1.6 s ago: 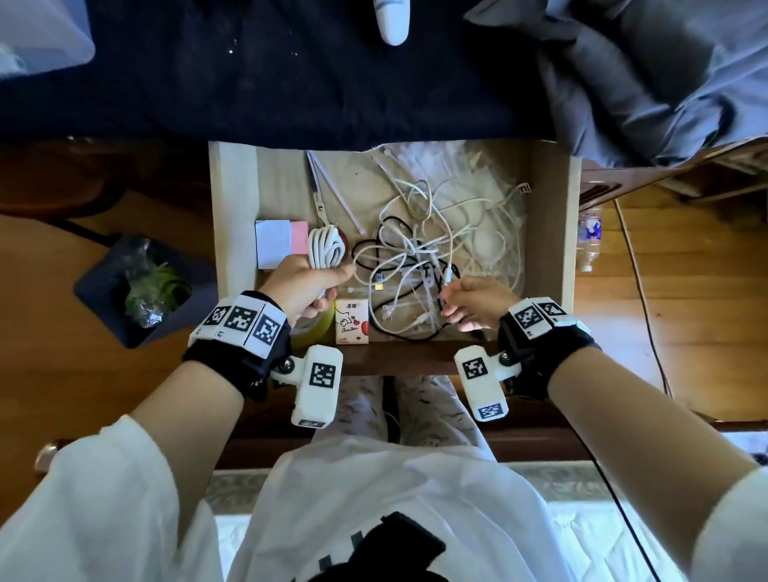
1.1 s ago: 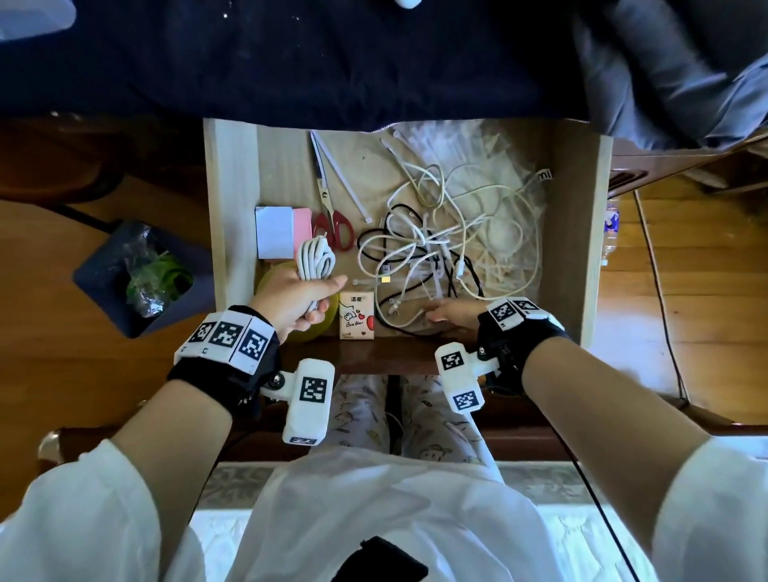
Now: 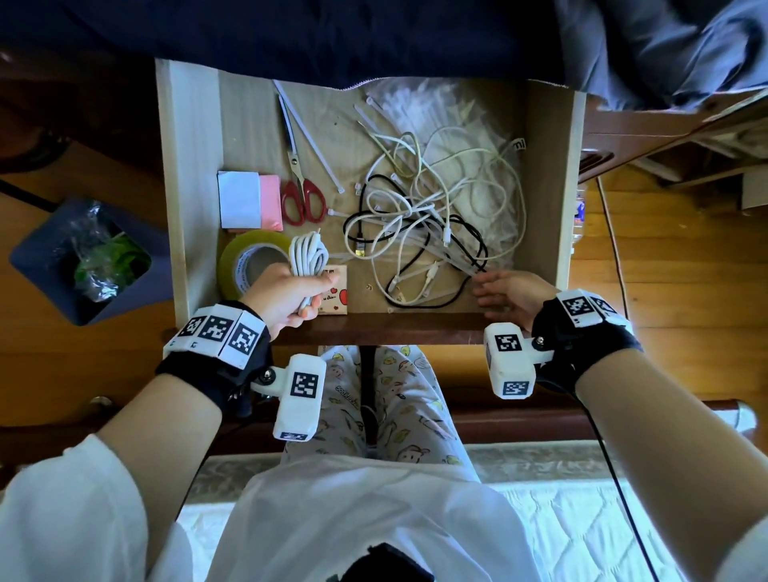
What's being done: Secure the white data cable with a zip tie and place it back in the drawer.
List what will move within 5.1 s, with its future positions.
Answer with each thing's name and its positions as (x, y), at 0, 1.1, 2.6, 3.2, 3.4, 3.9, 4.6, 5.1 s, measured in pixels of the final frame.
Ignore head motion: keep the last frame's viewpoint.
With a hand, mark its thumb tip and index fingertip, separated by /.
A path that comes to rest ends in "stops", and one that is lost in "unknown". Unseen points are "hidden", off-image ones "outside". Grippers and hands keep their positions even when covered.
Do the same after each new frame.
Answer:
coiled white data cable: (307, 264) (305, 259) (305, 225) (278, 231) (274, 229) (282, 221) (275, 204) (311, 230)
black data cable: (414, 240) (414, 240) (431, 218) (388, 259) (386, 251) (377, 242) (375, 203) (372, 212)
tangled white cables: (426, 216) (426, 216) (420, 202) (399, 217) (404, 212) (398, 217) (386, 182) (395, 188)
left hand: (337, 276)/(325, 286) (333, 271)/(326, 281) (335, 240)/(328, 249) (311, 244)/(299, 252) (308, 241)/(300, 249) (316, 237)/(307, 241) (306, 226)/(302, 228) (340, 246)/(340, 253)
right hand: (483, 289)/(471, 282) (431, 314)/(444, 304) (487, 204)/(489, 203) (433, 280)/(432, 261) (428, 268)/(428, 267) (386, 289)/(407, 303) (406, 244)/(400, 187) (444, 263)/(453, 254)

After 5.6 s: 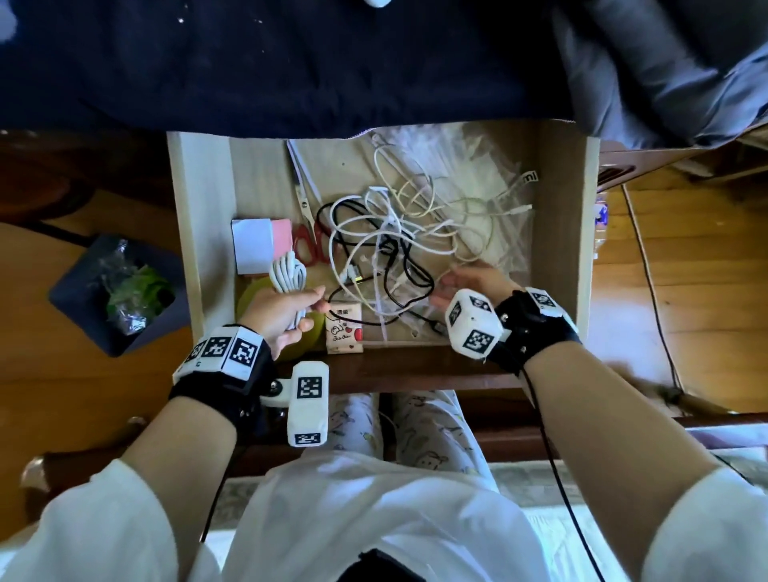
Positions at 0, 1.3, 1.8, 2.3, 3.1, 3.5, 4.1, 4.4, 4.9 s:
coiled white data cable: (289, 283) (248, 269) (276, 220) (316, 155) (353, 143) (321, 89) (265, 39) (273, 8) (312, 8)
white zip tie: hidden (334, 246) (427, 250) (428, 216) (425, 174) (408, 154) (405, 62) (398, 72) (404, 79)
left hand: (321, 291)/(317, 299) (285, 276)/(290, 274) (329, 231)/(325, 238) (391, 165)/(378, 187) (464, 234)/(390, 219) (396, 144)/(433, 128) (336, 111)/(377, 76) (343, 93)/(384, 61) (371, 107)/(374, 83)
right hand: (446, 273)/(445, 278) (339, 228)/(334, 237) (374, 191)/(381, 224) (403, 205)/(426, 224) (407, 185)/(440, 121) (405, 155)/(454, 105) outside outside outside

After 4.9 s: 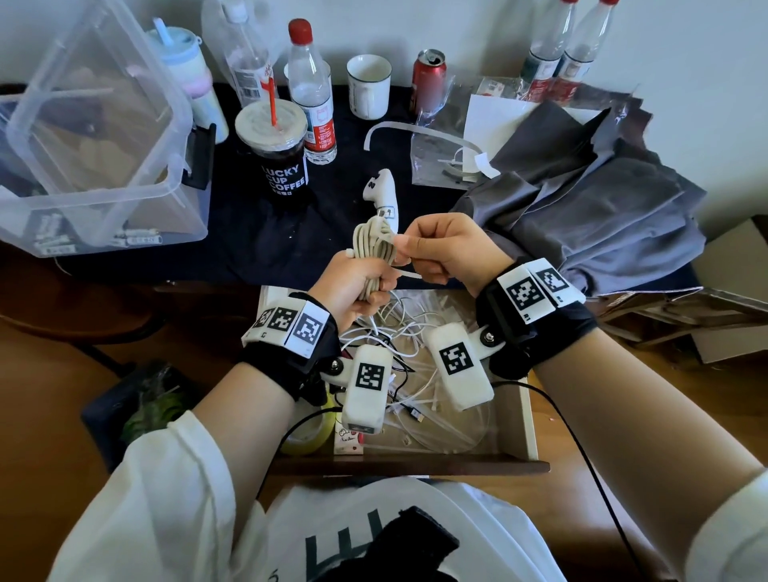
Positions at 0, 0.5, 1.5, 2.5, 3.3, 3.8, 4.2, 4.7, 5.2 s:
coiled white data cable: (373, 250) (382, 242) (395, 238) (401, 237) (410, 285) (408, 281) (394, 269) (377, 253) (390, 262)
white zip tie: (403, 271) (375, 252) (386, 247) (388, 250) (382, 261) (397, 268) (385, 266) (392, 269) (407, 288)
left hand: (390, 279)/(393, 272) (393, 270)/(394, 269) (404, 273)/(408, 268) (402, 275)/(404, 273) (399, 302)/(408, 294) (402, 311)/(405, 306) (401, 294)/(396, 289) (390, 285)/(388, 272) (388, 290)/(397, 287)
right hand: (395, 239)/(409, 256) (384, 254)/(404, 264) (397, 248)/(411, 261) (390, 251)/(411, 264) (379, 260)/(384, 262) (390, 253)/(394, 252) (389, 254)/(395, 259) (405, 253)/(408, 272) (397, 239)/(400, 293)

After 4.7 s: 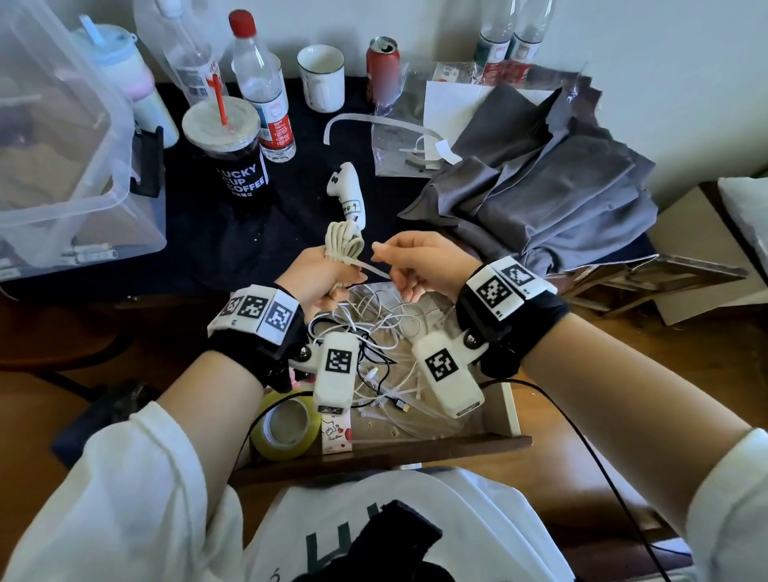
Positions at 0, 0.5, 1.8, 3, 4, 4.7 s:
coiled white data cable: (343, 248) (358, 257) (387, 215) (381, 224) (394, 235) (392, 263)
white zip tie: (360, 264) (377, 281) (396, 231) (401, 233) (408, 246) (392, 259)
left hand: (360, 279)/(357, 267) (359, 285)/(367, 282) (387, 260)/(405, 227) (376, 227)/(391, 234) (387, 243)/(403, 240) (383, 285)/(395, 273)
right hand: (371, 247)/(376, 265) (362, 233)/(370, 287) (407, 238)/(428, 268) (406, 198)/(410, 218) (409, 237)/(430, 237) (379, 268)/(372, 252)

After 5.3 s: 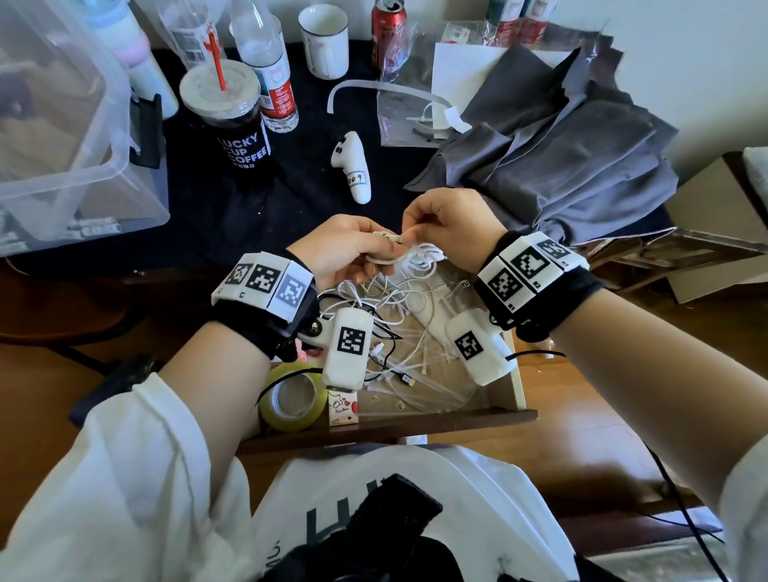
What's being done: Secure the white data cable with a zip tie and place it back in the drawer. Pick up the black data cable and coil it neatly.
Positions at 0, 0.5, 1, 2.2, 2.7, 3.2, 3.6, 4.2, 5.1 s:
coiled white data cable: (406, 254) (408, 258) (379, 296) hidden hidden hidden hidden (284, 403) (284, 403)
black data cable: (382, 338) (382, 338) (382, 338) (382, 338) (356, 288) (385, 269) (394, 287) (368, 277) (375, 255)
white zip tie: (400, 240) (409, 234) (380, 309) hidden hidden hidden hidden hidden hidden
left hand: (399, 254)/(397, 247) (398, 267)/(395, 258) (370, 307)/(379, 318) (314, 339)/(324, 336) (359, 315)/(366, 324) (324, 271)/(321, 268) (317, 267)/(321, 276) (318, 218)/(339, 235) (351, 226)/(374, 233)
right hand: (403, 237)/(405, 237) (423, 201)/(428, 201) (386, 314)/(379, 289) (383, 350)/(391, 333) (376, 336)/(377, 341) (447, 269)/(450, 281) (453, 257)/(460, 271) (426, 254)/(430, 267) (397, 239)/(399, 247)

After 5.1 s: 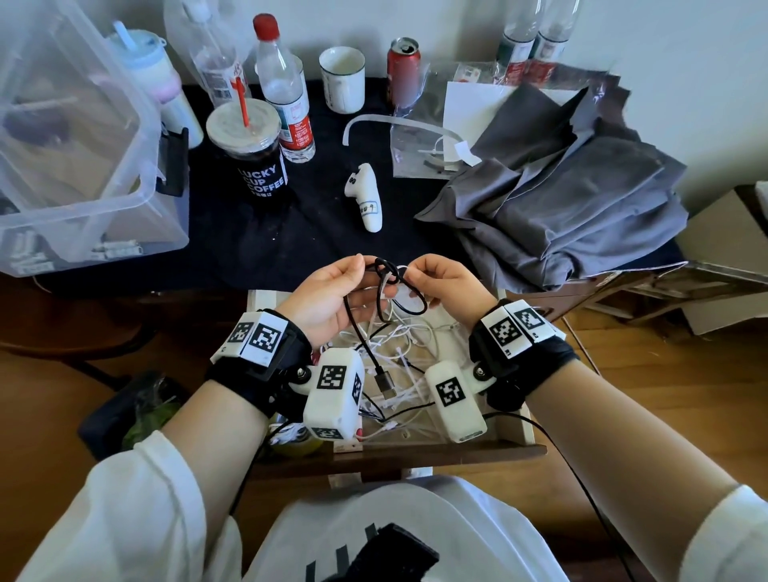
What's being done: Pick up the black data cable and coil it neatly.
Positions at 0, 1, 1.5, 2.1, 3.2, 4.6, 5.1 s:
black data cable: (384, 300) (393, 300) (390, 300) (386, 320) (382, 315) (395, 298) (391, 291)
white zip tie: hidden (415, 262) (412, 245) (463, 265) (448, 270) (460, 243) (473, 241)
left hand: (362, 257)/(384, 264) (384, 259)/(403, 266) (401, 272)/(391, 257) (384, 291)/(381, 274) (378, 249)/(395, 256) (397, 240)/(395, 243) (386, 247)/(384, 255)
right hand: (406, 270)/(408, 279) (410, 259)/(422, 272) (421, 243)/(424, 254) (492, 213)/(453, 234) (398, 259)/(399, 262) (419, 211)/(440, 242) (432, 217)/(445, 244)

